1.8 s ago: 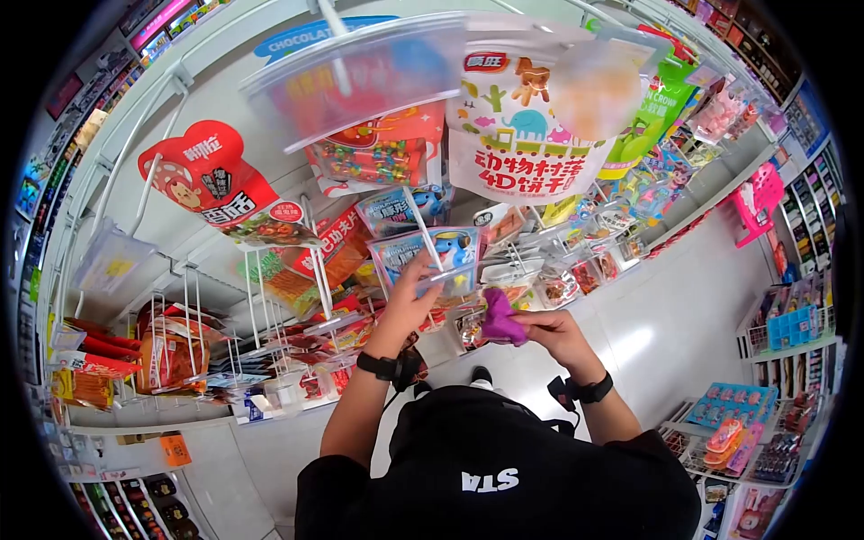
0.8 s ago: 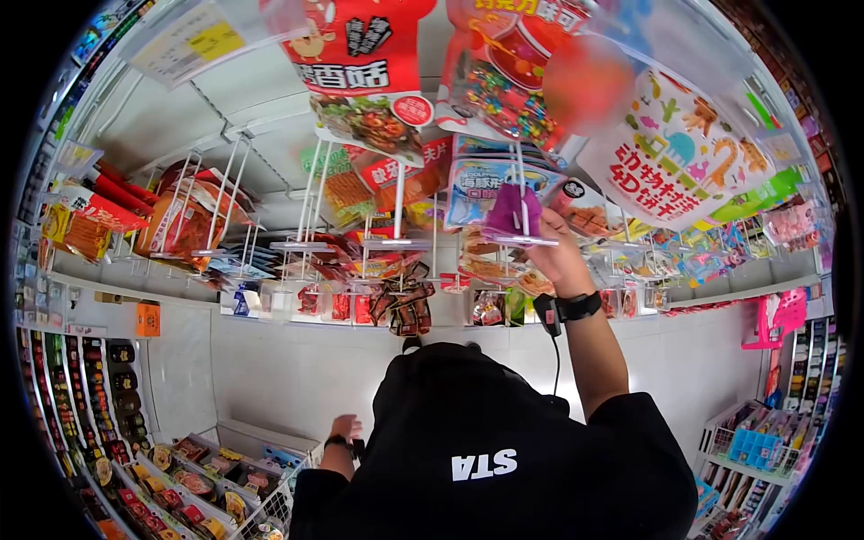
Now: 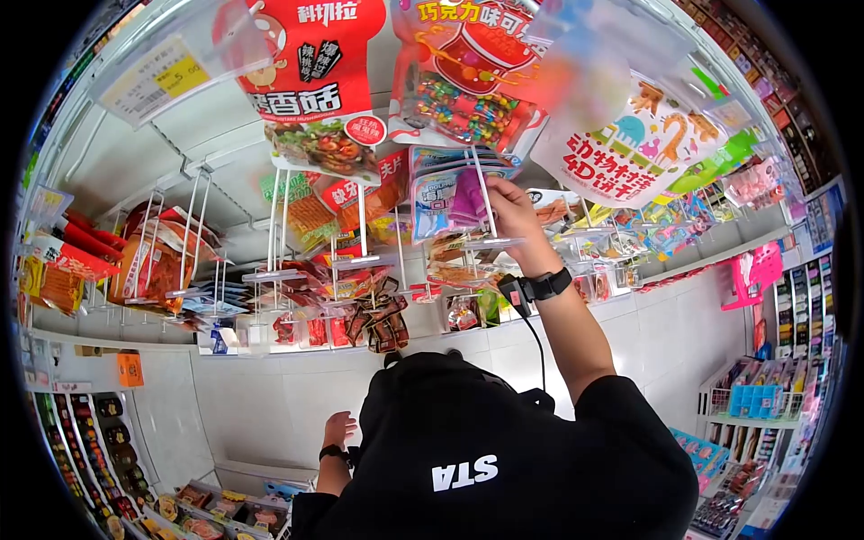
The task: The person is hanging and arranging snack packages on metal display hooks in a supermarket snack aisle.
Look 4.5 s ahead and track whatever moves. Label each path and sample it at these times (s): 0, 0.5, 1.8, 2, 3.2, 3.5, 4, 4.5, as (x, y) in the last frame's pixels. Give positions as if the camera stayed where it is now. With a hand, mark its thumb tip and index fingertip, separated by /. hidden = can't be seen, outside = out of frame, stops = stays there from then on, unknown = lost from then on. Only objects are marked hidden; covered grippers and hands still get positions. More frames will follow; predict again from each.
purple cleaning cloth: (468, 197) (472, 224) (538, 302) (615, 258) (573, 176) (565, 160) (577, 198) (571, 189)
left hand: (344, 408)/(348, 407) (340, 408)/(343, 407) (354, 346)/(358, 344) (407, 335)/(413, 323) (593, 193)/(618, 161) (576, 190)/(613, 155) (578, 190)/(613, 156) (577, 180)/(610, 150)
right hand: (481, 184)/(475, 175) (488, 217)/(475, 208) (542, 301)/(536, 284) (611, 286)/(618, 254) (583, 175)/(572, 166) (574, 155)/(570, 154) (596, 212)/(583, 208) (584, 193)/(570, 190)

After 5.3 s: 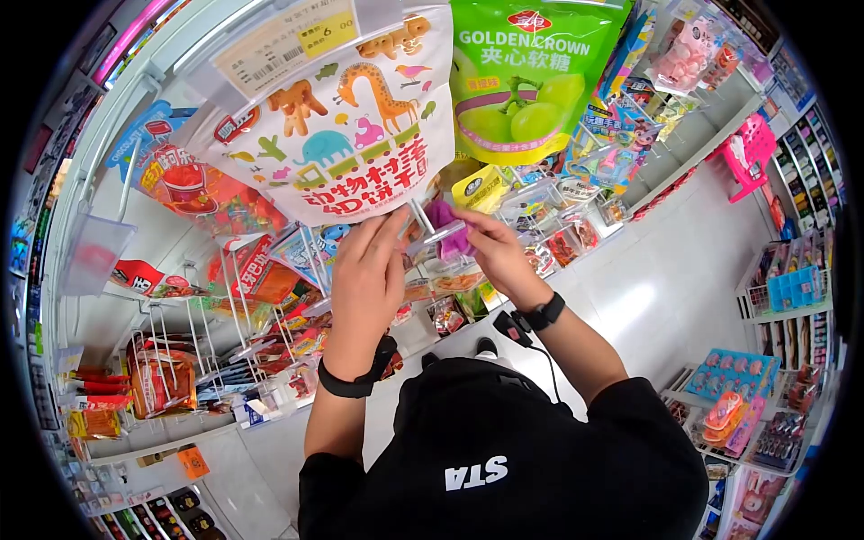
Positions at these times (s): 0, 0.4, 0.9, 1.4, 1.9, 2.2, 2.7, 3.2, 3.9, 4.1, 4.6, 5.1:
purple cleaning cloth: (447, 228) (431, 227) (424, 223) (435, 223) (445, 212) (443, 216) (438, 222) hidden hidden hidden (429, 225) (448, 238)
left hand: (390, 245)/(402, 208) (381, 310)/(395, 282) (384, 359)/(390, 347) (422, 280)/(405, 240) (421, 256)/(394, 215) (416, 246)/(391, 208) (423, 247)/(409, 211) (395, 339)/(392, 322) (381, 424)/(383, 418) (378, 421)/(380, 414) (373, 419)/(375, 413) (374, 415)/(376, 409)
right hand: (465, 231)/(451, 213) (445, 222)/(430, 201) (430, 206)/(420, 199) (446, 207)/(435, 201) (450, 200)/(439, 177) (430, 203)/(424, 189) (440, 218)/(429, 209) (427, 200)/(416, 191) (422, 197)/(412, 184) (426, 203)/(416, 191) (430, 209)/(416, 200) (453, 219)/(438, 211)

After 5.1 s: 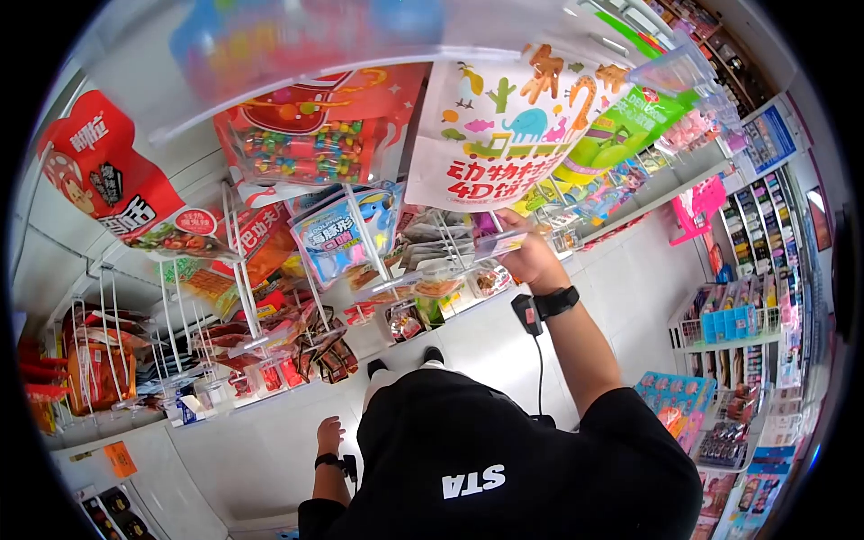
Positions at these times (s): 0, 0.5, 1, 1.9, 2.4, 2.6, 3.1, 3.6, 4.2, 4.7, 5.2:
purple cleaning cloth: (489, 238) (496, 306) (566, 320) (610, 298) (598, 246) (596, 238) (630, 211) (564, 181) hidden hidden hidden
left hand: (337, 420)/(338, 414) (385, 357)/(388, 346) (552, 325)/(550, 315) (592, 297)/(591, 279) (597, 259)/(592, 250) (598, 252)/(594, 240) (559, 254)/(556, 253) (557, 223)/(553, 203) (556, 215)/(554, 207) (554, 216)/(551, 205) (596, 244)/(607, 221)
right hand: (498, 221)/(482, 211) (517, 300)/(496, 289) (591, 306)/(573, 303) (633, 281)/(618, 275) (603, 267)/(601, 239) (600, 251)/(593, 233) (636, 212)/(633, 195) (581, 182)/(574, 166) (541, 151)/(532, 141) (573, 191)/(567, 186) (559, 182)/(548, 176)

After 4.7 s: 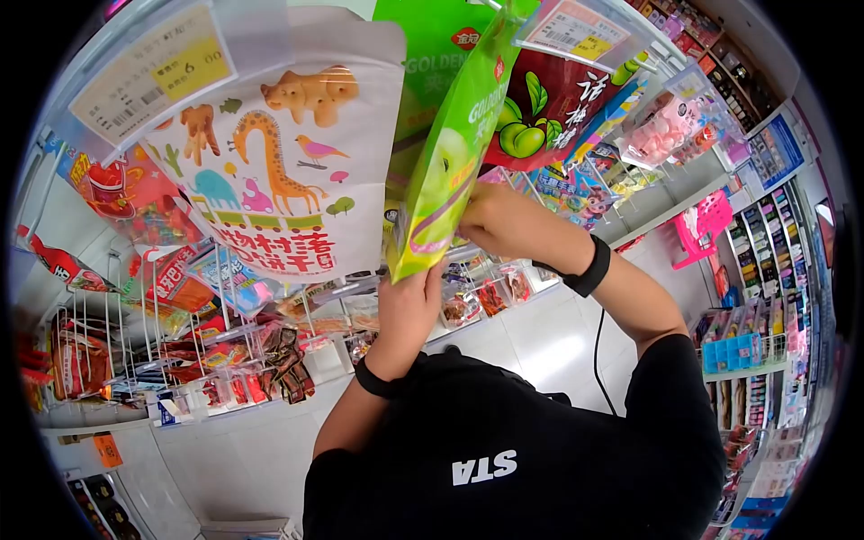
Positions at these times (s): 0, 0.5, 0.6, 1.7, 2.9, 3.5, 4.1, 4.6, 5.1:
purple cleaning cloth: hidden hidden (442, 227) (412, 185) (497, 271) (439, 229) (435, 229) (414, 189) (432, 227)
left hand: (441, 260)/(440, 245) (472, 302)/(482, 272) (478, 287)/(499, 249) (458, 283)/(469, 254) (428, 278)/(444, 258) (428, 275)/(444, 264) (425, 275)/(440, 264) unknown
right hand: (461, 228)/(452, 222) (452, 216)/(437, 210) (448, 217)/(430, 209) (435, 184)/(415, 177) (516, 268)/(506, 257) (453, 234)/(433, 217) (453, 241)/(433, 232) (431, 199)/(413, 179) (452, 234)/(430, 221)

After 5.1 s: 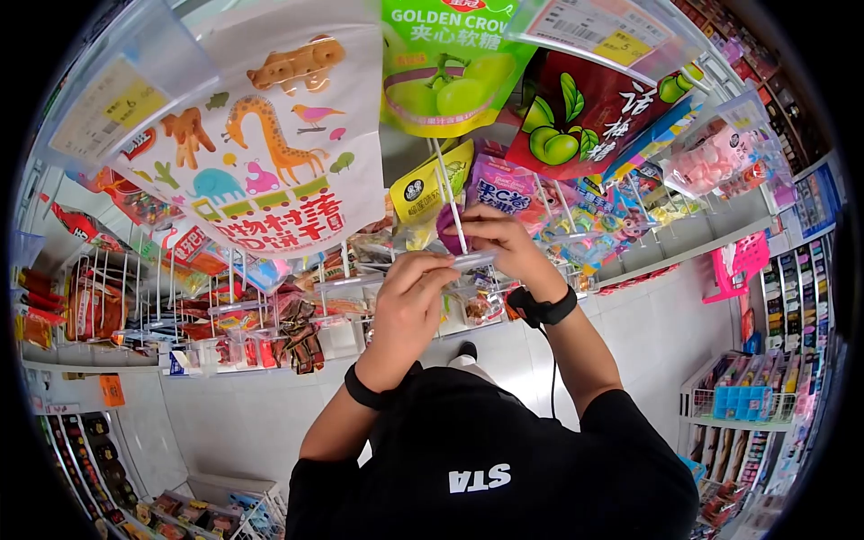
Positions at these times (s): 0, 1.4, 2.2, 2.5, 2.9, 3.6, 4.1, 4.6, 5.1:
purple cleaning cloth: (452, 228) (435, 229) (605, 214) (567, 206) (566, 205) (552, 192) (602, 223) (545, 216) (536, 217)
left hand: (433, 278)/(449, 271) (435, 280)/(451, 274) (554, 268)/(564, 252) (559, 240)/(561, 233) stops
right hand: (472, 237)/(450, 222) (463, 238)/(448, 214) (632, 225)/(625, 204) (584, 212)/(568, 201) (580, 226)/(566, 215) (563, 189)/(549, 181) (609, 225)/(604, 209) (552, 223)/(547, 206) (545, 212)/(537, 200)

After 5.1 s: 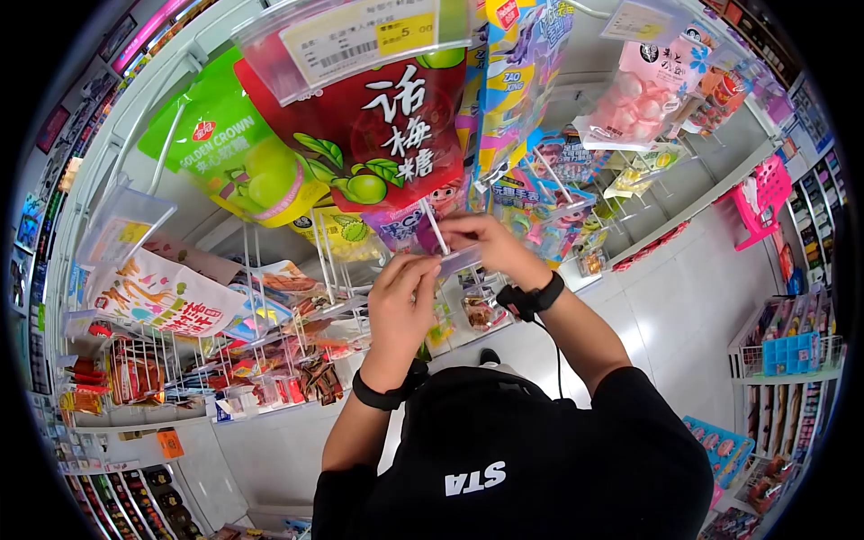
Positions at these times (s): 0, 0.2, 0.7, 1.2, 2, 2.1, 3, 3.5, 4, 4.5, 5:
purple cleaning cloth: (435, 236) (433, 236) (463, 255) (599, 171) (530, 157) (542, 177) (576, 271) (537, 191) (516, 169) (544, 192) hidden
left hand: (437, 266)/(438, 256) (432, 266)/(432, 255) (432, 268)/(431, 257) (533, 276)/(535, 251) (558, 211)/(556, 204) stops
right hand: (443, 229)/(433, 218) (443, 238)/(430, 227) (469, 256)/(459, 243) (625, 190)/(620, 167) (556, 166)/(533, 161) (574, 187)/(551, 184) (588, 266)/(576, 252) (547, 196)/(533, 186) (524, 162)/(515, 152) (543, 196)/(534, 192) (520, 153)/(512, 149)

